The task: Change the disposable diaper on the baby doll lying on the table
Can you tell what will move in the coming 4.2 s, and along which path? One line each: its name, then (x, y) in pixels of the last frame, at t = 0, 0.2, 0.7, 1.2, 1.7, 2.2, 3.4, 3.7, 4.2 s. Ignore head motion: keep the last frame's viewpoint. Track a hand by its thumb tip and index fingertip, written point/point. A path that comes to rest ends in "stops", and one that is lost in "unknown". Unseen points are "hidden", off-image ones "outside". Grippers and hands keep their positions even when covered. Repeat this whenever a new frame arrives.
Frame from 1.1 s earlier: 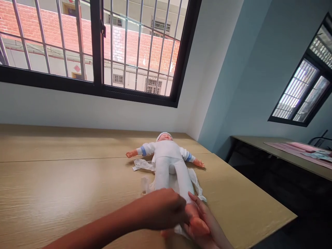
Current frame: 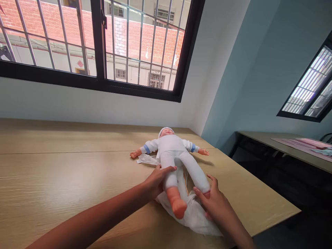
baby doll in white clothes: (173, 151) (174, 149) (176, 148) (177, 145) (176, 149) (175, 151) stops
left hand: (178, 167)/(173, 164) (189, 178)/(189, 184) (194, 175)/(185, 189) (186, 185)/(178, 177) (154, 192)/(155, 170) (152, 191)/(164, 177) (172, 216)/(173, 214) (181, 224)/(172, 223) (184, 218)/(177, 221)
right hand: (197, 185)/(205, 177) (198, 185)/(205, 176) (211, 188)/(204, 180) (197, 193)/(200, 183) (196, 203)/(228, 185) (200, 214)/(204, 194) (197, 224)/(189, 207) (193, 221)/(183, 210) (197, 220)/(185, 211)

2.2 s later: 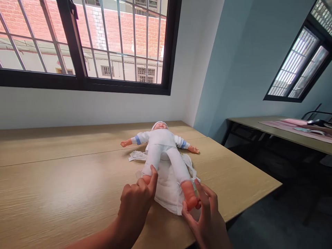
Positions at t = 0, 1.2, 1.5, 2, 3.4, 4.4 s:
left hand: (141, 188)/(154, 172) (162, 208)/(163, 207) (172, 215)/(164, 214) (174, 209)/(167, 212) (156, 203)/(165, 198) (158, 227)/(158, 208)
right hand: (189, 202)/(192, 183) (186, 212)/(177, 198) (183, 210)/(173, 202) (186, 209)/(175, 202) (184, 204)/(183, 196) (181, 205)/(181, 199)

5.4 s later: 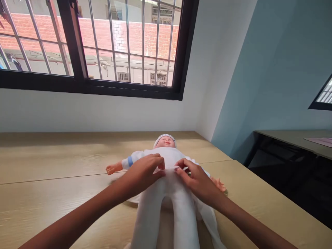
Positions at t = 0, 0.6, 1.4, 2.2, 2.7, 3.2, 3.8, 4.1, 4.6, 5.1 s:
left hand: (165, 172)/(161, 174) (156, 159)/(156, 161) (150, 165)/(152, 161) (164, 167)/(165, 167) (158, 166)/(160, 173) (152, 163)/(151, 172) (158, 163)/(159, 168) (160, 163)/(161, 164) (161, 161)/(154, 167) (159, 167)/(151, 170)
right hand: (177, 168)/(176, 173) (178, 165)/(177, 159) (187, 169)/(191, 169) (174, 170)/(167, 162) (174, 170)/(169, 164) (183, 170)/(180, 176) (180, 168)/(173, 167) (178, 169)/(172, 169) (179, 165)/(177, 166) (181, 171)/(178, 167)

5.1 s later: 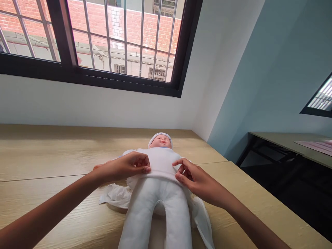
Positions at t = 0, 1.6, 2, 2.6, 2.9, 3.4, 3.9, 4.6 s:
left hand: (153, 171)/(144, 173) (150, 171)/(150, 181) (150, 169)/(155, 172) (151, 163)/(150, 165) (151, 165)/(153, 168) (152, 159)/(152, 161) unknown
right hand: (178, 175)/(174, 170) (174, 174)/(168, 176) (172, 170)/(168, 171) (177, 166)/(172, 167) (172, 170)/(171, 171) (173, 162)/(174, 165) (173, 167)/(168, 165) (171, 159)/(170, 158)

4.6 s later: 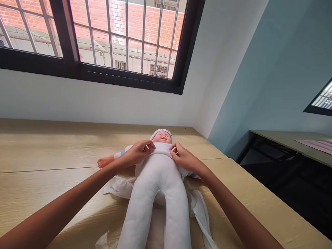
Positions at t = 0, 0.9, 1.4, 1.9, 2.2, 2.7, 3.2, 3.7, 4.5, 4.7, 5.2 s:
left hand: (153, 151)/(154, 154) (149, 153)/(148, 160) (157, 147)/(152, 153) (154, 150)/(155, 155) (155, 151)/(155, 157) (155, 148)/(149, 152) (156, 149)/(158, 152) (156, 152)/(159, 155) (153, 185)/(158, 168) (153, 192)/(152, 189) unknown
right hand: (172, 154)/(171, 153) (172, 155)/(167, 156) (170, 150)/(169, 150) (170, 152)/(166, 148) (170, 153)/(168, 148) (165, 156)/(165, 153) (167, 152)/(168, 150) (166, 157)/(164, 154) (164, 177)/(164, 168) (160, 192)/(159, 188) outside

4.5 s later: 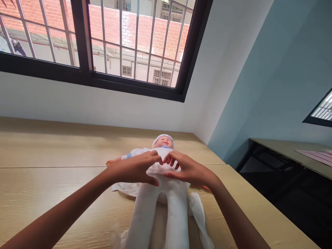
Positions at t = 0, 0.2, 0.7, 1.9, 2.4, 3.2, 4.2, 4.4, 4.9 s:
baby doll in white clothes: (162, 173) (162, 173) (162, 173) (164, 178) (160, 161) stops
white disposable diaper: (161, 214) (161, 214) (161, 214) (161, 214) outside (166, 188) (163, 171) (159, 171) (162, 177)
left hand: (157, 183)/(161, 169) (157, 190)/(156, 187) unknown
right hand: (166, 177)/(166, 170) (162, 190)/(162, 187) outside outside outside unknown

